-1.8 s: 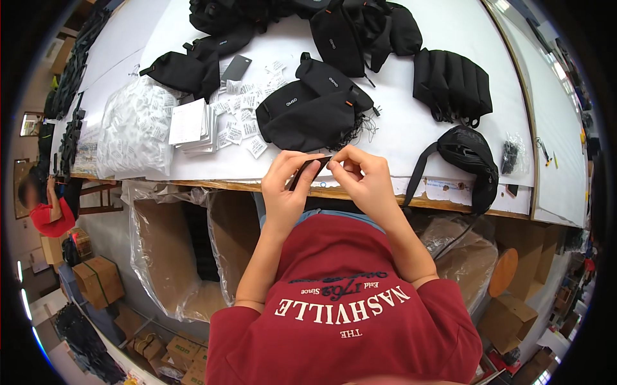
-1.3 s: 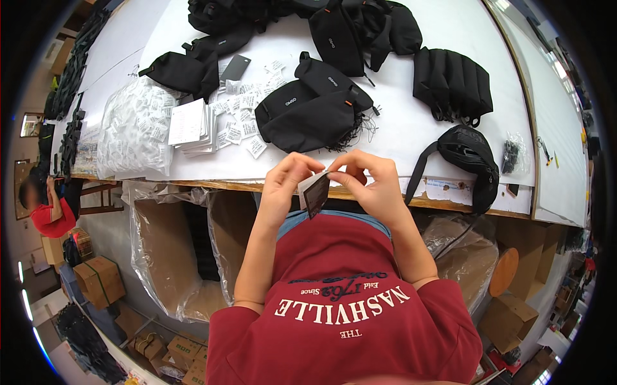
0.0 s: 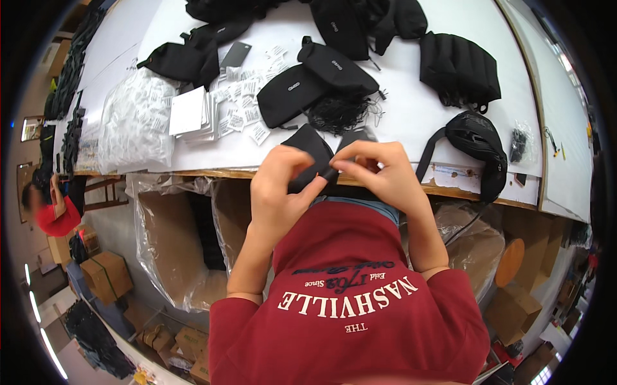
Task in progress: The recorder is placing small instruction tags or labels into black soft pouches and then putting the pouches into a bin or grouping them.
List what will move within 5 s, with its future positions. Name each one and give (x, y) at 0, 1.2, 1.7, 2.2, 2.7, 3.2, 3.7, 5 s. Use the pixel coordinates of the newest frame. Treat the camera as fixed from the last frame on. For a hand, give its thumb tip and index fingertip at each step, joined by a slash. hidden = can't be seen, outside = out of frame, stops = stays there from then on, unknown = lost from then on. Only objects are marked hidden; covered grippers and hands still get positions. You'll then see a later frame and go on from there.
black zip pouch: (310, 154) (320, 191) (321, 196) (326, 213) (346, 194) (346, 183) (343, 181) (304, 220)
black and white hang tag: (355, 142) (341, 167) (342, 169) (352, 176) (353, 167) (383, 133) (387, 120) (411, 188)
thin black tag string: (330, 167) (354, 174) (346, 183) (350, 188) (385, 186) (408, 162) (408, 156) hidden
left hand: (319, 173)/(309, 162) (330, 190)/(326, 184) (334, 188)/(329, 184) (332, 186)/(335, 177) (328, 184)/(330, 162) (335, 196)/(327, 181) (326, 186)/(321, 181) (289, 224)/(283, 215)
right hand: (343, 167)/(341, 162) (370, 170)/(367, 157) (354, 183)/(361, 166) (357, 187)/(366, 171) (394, 180)/(403, 168) (428, 159)/(435, 154) (430, 155)/(437, 148) (404, 198)/(408, 192)

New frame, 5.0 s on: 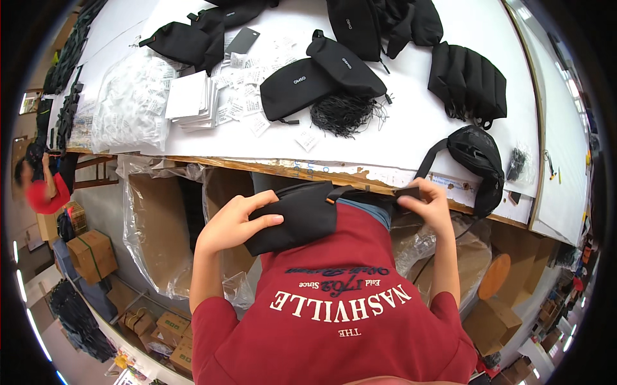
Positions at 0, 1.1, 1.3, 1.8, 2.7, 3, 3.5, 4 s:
black zip pouch: (297, 218) (339, 203) (350, 195) (342, 199) (327, 146) (312, 133) (345, 186) (328, 173)
black and white hang tag: (407, 193) (410, 142) (377, 171) hidden hidden hidden hidden hidden
left hand: (282, 221)/(276, 211) (322, 214)/(317, 200) (337, 206)/(337, 193) (329, 160)/(323, 152) (299, 161)/(309, 133) (298, 131)/(297, 115) (347, 183)/(348, 157) (331, 157)/(338, 146)
right hand: (400, 203)/(404, 198) (407, 144)/(419, 168) (377, 171)/(401, 179) (363, 216)/(367, 202) (361, 183)/(359, 165) (377, 165)/(377, 162) (389, 142)/(396, 127) (376, 163)/(376, 157)

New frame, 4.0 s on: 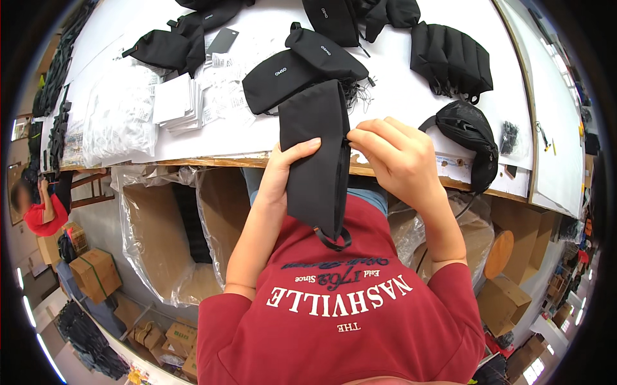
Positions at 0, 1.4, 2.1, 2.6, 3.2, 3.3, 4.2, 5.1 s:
black zip pouch: (315, 159) (293, 144) (408, 116) (513, 73) (492, 72) (496, 74) (495, 80) (478, 56)
left hand: (317, 142)/(323, 132) (281, 159)/(247, 110) (275, 134)/(272, 114) (223, 141)/(202, 128) (212, 123)/(187, 106) (211, 120)/(188, 103) (188, 103)/(184, 97) (186, 104)/(181, 100)
right hand: (362, 143)/(361, 136) (352, 158)/(355, 110) (395, 121)/(389, 112) (501, 91)/(508, 87) (479, 92)/(488, 75) (483, 93)/(497, 73) (486, 92)/(494, 77) (465, 55)/(470, 46)

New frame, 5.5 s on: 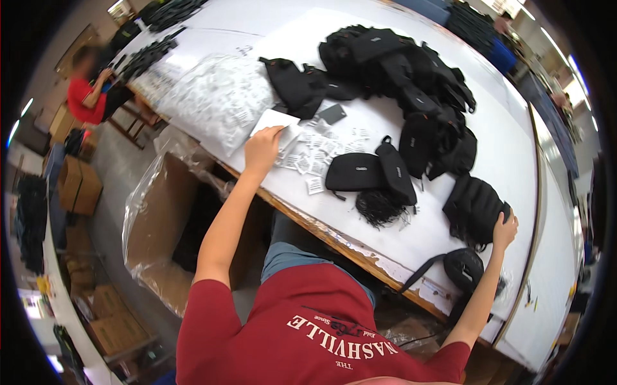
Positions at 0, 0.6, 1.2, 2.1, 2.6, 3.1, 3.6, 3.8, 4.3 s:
black and white hang tag: (275, 126) (323, 219) (329, 221) (345, 219) (370, 214) (363, 223) (360, 227) (363, 240) (358, 251)
thin black tag string: hidden hidden (408, 218) (406, 212) hidden hidden hidden hidden (371, 230)
left hand: (279, 133)/(281, 128) (319, 221)/(320, 210) (326, 231)/(328, 218) (345, 217)/(345, 212) (347, 230)/(356, 228) (355, 226)/(361, 202) (356, 233)/(370, 210) (360, 235)/(369, 223) (365, 220)/(365, 218)
right hand: (502, 214)/(511, 208) (407, 218)/(412, 217) (408, 225)/(411, 222) (403, 224)/(412, 203) (382, 226)/(390, 205) (376, 219)/(395, 196) (373, 219)/(375, 211) (376, 227)/(372, 231) (376, 230)/(370, 239)

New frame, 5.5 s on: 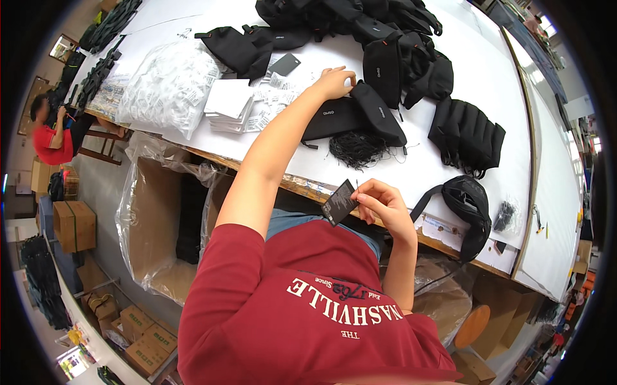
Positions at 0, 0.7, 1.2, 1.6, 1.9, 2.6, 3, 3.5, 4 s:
black zip pouch: (379, 114) (403, 104) (393, 148) (387, 144) (391, 143) (389, 146) (383, 151) stops
black and white hang tag: (340, 202) (346, 197) (380, 176) (375, 195) (376, 206) (374, 205) (382, 194) (365, 203) (345, 195)
thin black tag string: (357, 187) (364, 182) (404, 157) (389, 172) (390, 178) (384, 180) (399, 174) (386, 168) (363, 159)
left hand: (351, 89)/(352, 82) (371, 76)/(366, 74) (397, 144)/(391, 137) (375, 154)/(369, 147) (381, 169)/(382, 162) (377, 171)/(379, 166) (373, 155)/(374, 157) (374, 159)/(373, 167) (367, 146)/(368, 151)
right hand: (359, 195)/(355, 197) (366, 193)/(361, 195) (399, 165)/(394, 162) (391, 181)/(391, 181) (385, 180)/(387, 176) (378, 180)/(381, 180) (420, 179)/(428, 179) (394, 177)/(397, 166) (337, 204)/(343, 196)

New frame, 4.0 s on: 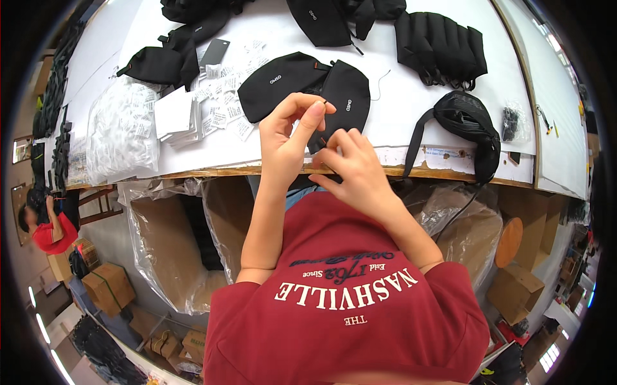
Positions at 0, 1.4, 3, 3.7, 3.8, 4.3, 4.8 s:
black and white hang tag: (318, 168) hidden (327, 139) (360, 159) (357, 160) (356, 159) (367, 166)
thin black tag string: (323, 120) (334, 120) hidden (340, 133) (338, 133) (340, 131) hidden
left hand: (321, 105)/(326, 109) (333, 127)/(329, 127) (317, 114)/(313, 122) (334, 138)/(332, 140) (335, 140)/(333, 142) (339, 139)/(332, 136) (355, 166)/(352, 163)
right hand: (320, 174)/(323, 164) (343, 120)/(338, 121) (328, 109)/(324, 112) (348, 129)/(340, 131) (346, 129)/(338, 131) (348, 129)/(344, 131) (341, 106)/(352, 106)

